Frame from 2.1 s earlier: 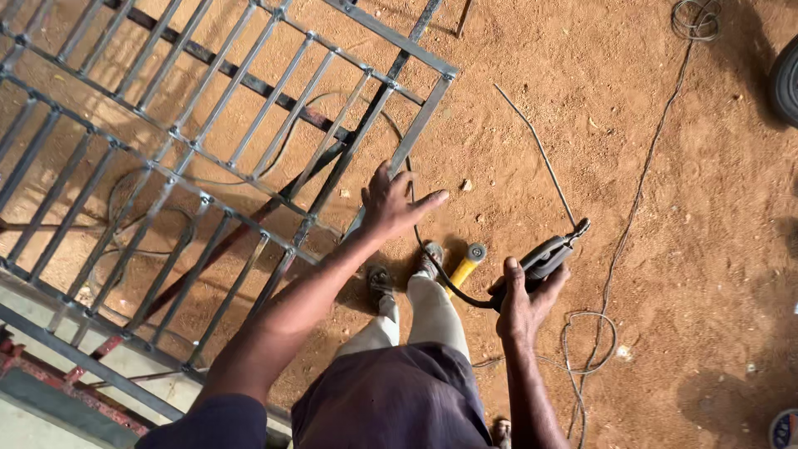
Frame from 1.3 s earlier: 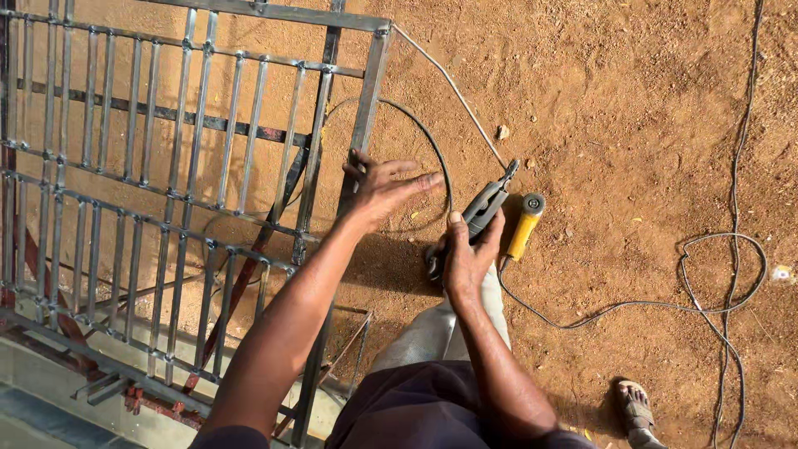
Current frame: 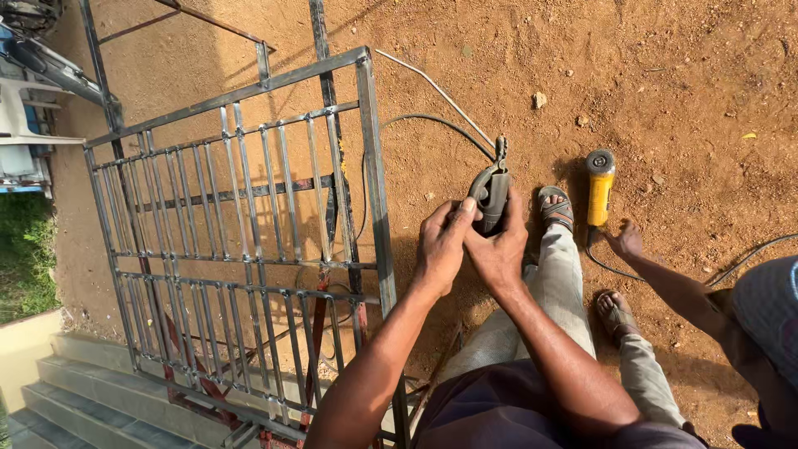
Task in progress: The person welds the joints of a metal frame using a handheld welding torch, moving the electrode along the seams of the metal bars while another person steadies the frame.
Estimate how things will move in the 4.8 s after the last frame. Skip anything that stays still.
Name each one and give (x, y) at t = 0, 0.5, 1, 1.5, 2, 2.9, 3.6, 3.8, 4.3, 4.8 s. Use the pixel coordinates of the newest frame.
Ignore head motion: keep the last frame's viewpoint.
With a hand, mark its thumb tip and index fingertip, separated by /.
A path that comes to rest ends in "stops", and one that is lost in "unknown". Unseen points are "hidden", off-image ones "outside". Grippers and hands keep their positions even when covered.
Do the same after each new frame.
black welding electrode holder with rod: (494, 196) (487, 200) (484, 196) (476, 195) (479, 194) (482, 190) (468, 186) stops
left hand: (469, 205)/(478, 219) (460, 211)/(470, 223) (456, 207)/(469, 219) (448, 215)/(463, 223) (453, 209)/(466, 220) (455, 201)/(473, 209) (420, 216)/(447, 221) (437, 213)/(459, 216) stops
right hand: (461, 215)/(499, 185) (454, 220)/(499, 184) (451, 217)/(493, 182) (442, 218)/(477, 180) (446, 216)/(487, 181) (446, 214)/(486, 176) (434, 216)/(479, 164) (441, 216)/(486, 168) stops

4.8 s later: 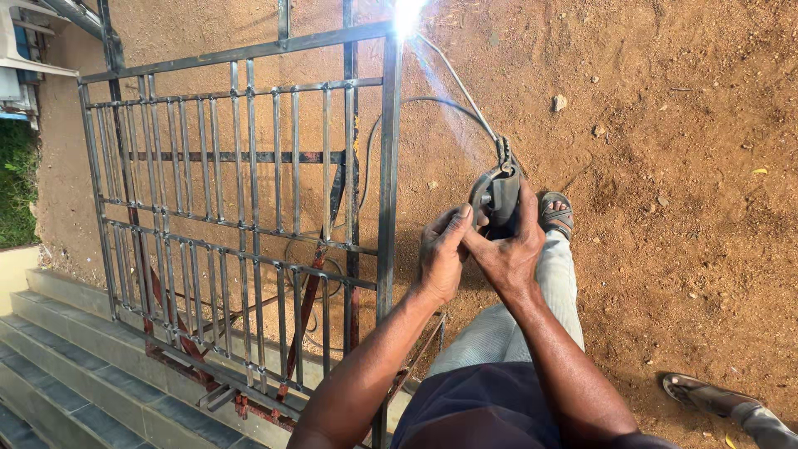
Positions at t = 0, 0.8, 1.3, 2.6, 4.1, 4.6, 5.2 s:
black welding electrode holder with rod: (500, 196) (501, 195) (507, 196) (511, 195) (516, 194) stops
left hand: (463, 210)/(479, 218) (463, 209)/(481, 213) (473, 209)/(486, 219) (476, 206)/(487, 217) (485, 206)/(495, 216) stops

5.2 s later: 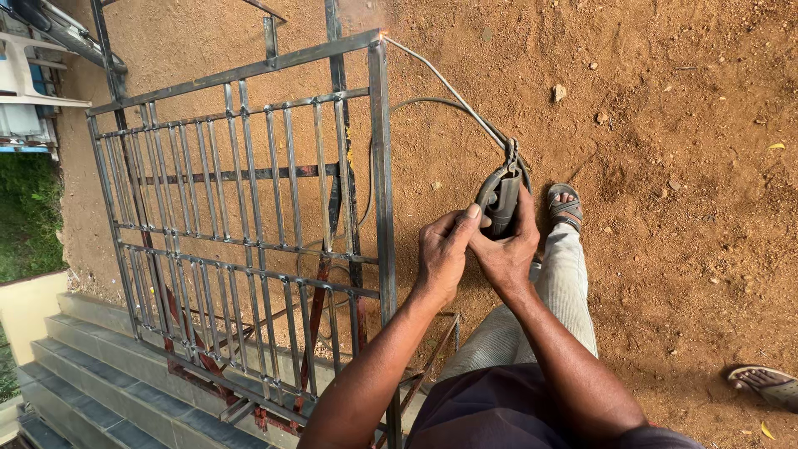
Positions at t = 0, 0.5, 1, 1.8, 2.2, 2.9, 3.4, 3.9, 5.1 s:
black welding electrode holder with rod: (504, 197) (503, 197) (501, 196) (497, 198) (492, 218) outside outside outside (177, 389)
left hand: (474, 213)/(486, 222) (474, 211)/(485, 222) (471, 211)/(484, 222) (471, 215)/(482, 224) (462, 240)/(476, 242) outside outside outside (190, 404)/(201, 397)
right hand: (465, 218)/(508, 180) (466, 217)/(512, 181) (464, 218)/(509, 181) (462, 219)/(505, 183) (459, 239)/(506, 206) outside outside outside (193, 410)/(154, 377)

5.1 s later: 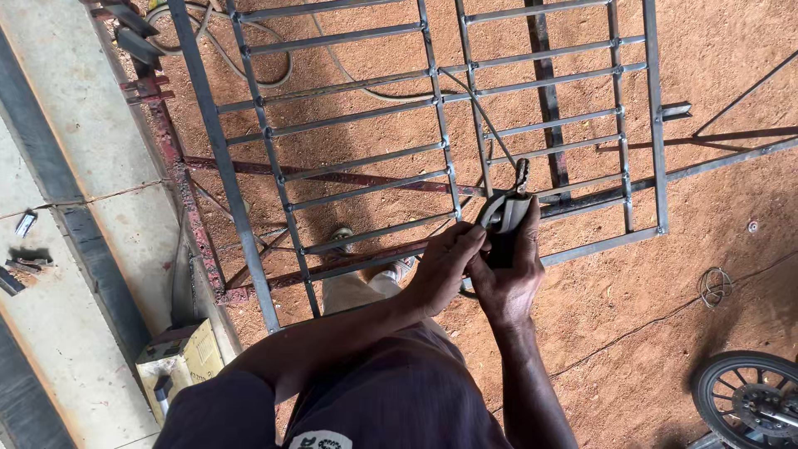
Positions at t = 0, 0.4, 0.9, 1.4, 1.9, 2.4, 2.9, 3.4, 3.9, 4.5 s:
right hand: (465, 238)/(540, 202) (457, 239)/(527, 199) (454, 240)/(527, 199) (458, 236)/(529, 197) stops

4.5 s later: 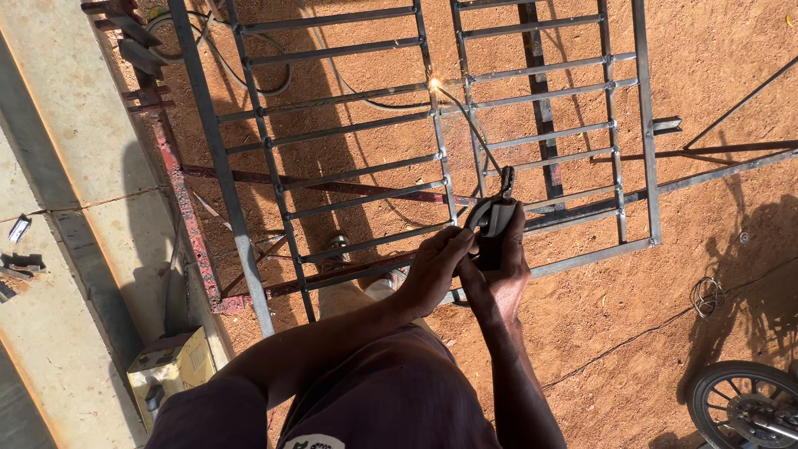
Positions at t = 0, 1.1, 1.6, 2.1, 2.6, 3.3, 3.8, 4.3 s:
black welding electrode holder with rod: (495, 221) (493, 219) (494, 218) (503, 218) (517, 205) stops
left hand: (465, 234)/(476, 248) (465, 232)/(474, 247) (463, 231)/(475, 245) (472, 233)/(480, 245) (486, 215)/(495, 227) stops
right hand: (459, 246)/(525, 207) (461, 242)/(524, 203) (461, 245)/(525, 203) (467, 243)/(532, 207) (478, 228)/(546, 197) stops

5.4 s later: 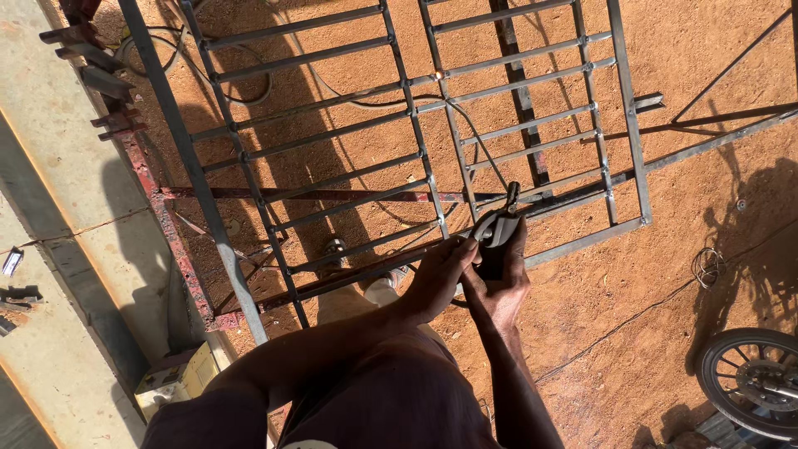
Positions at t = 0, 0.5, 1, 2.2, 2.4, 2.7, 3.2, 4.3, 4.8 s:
black welding electrode holder with rod: (497, 233) (495, 232) (494, 232) (483, 240) (475, 240) stops
left hand: (469, 244)/(476, 260) (468, 242)/(476, 255) (467, 242)/(475, 258) (458, 256)/(463, 271) (450, 257)/(457, 271) (446, 255)/(452, 271) stops
right hand: (464, 250)/(528, 219) (463, 252)/(523, 218) (461, 252)/(523, 218) (451, 267)/(507, 224) (446, 263)/(503, 224) stops

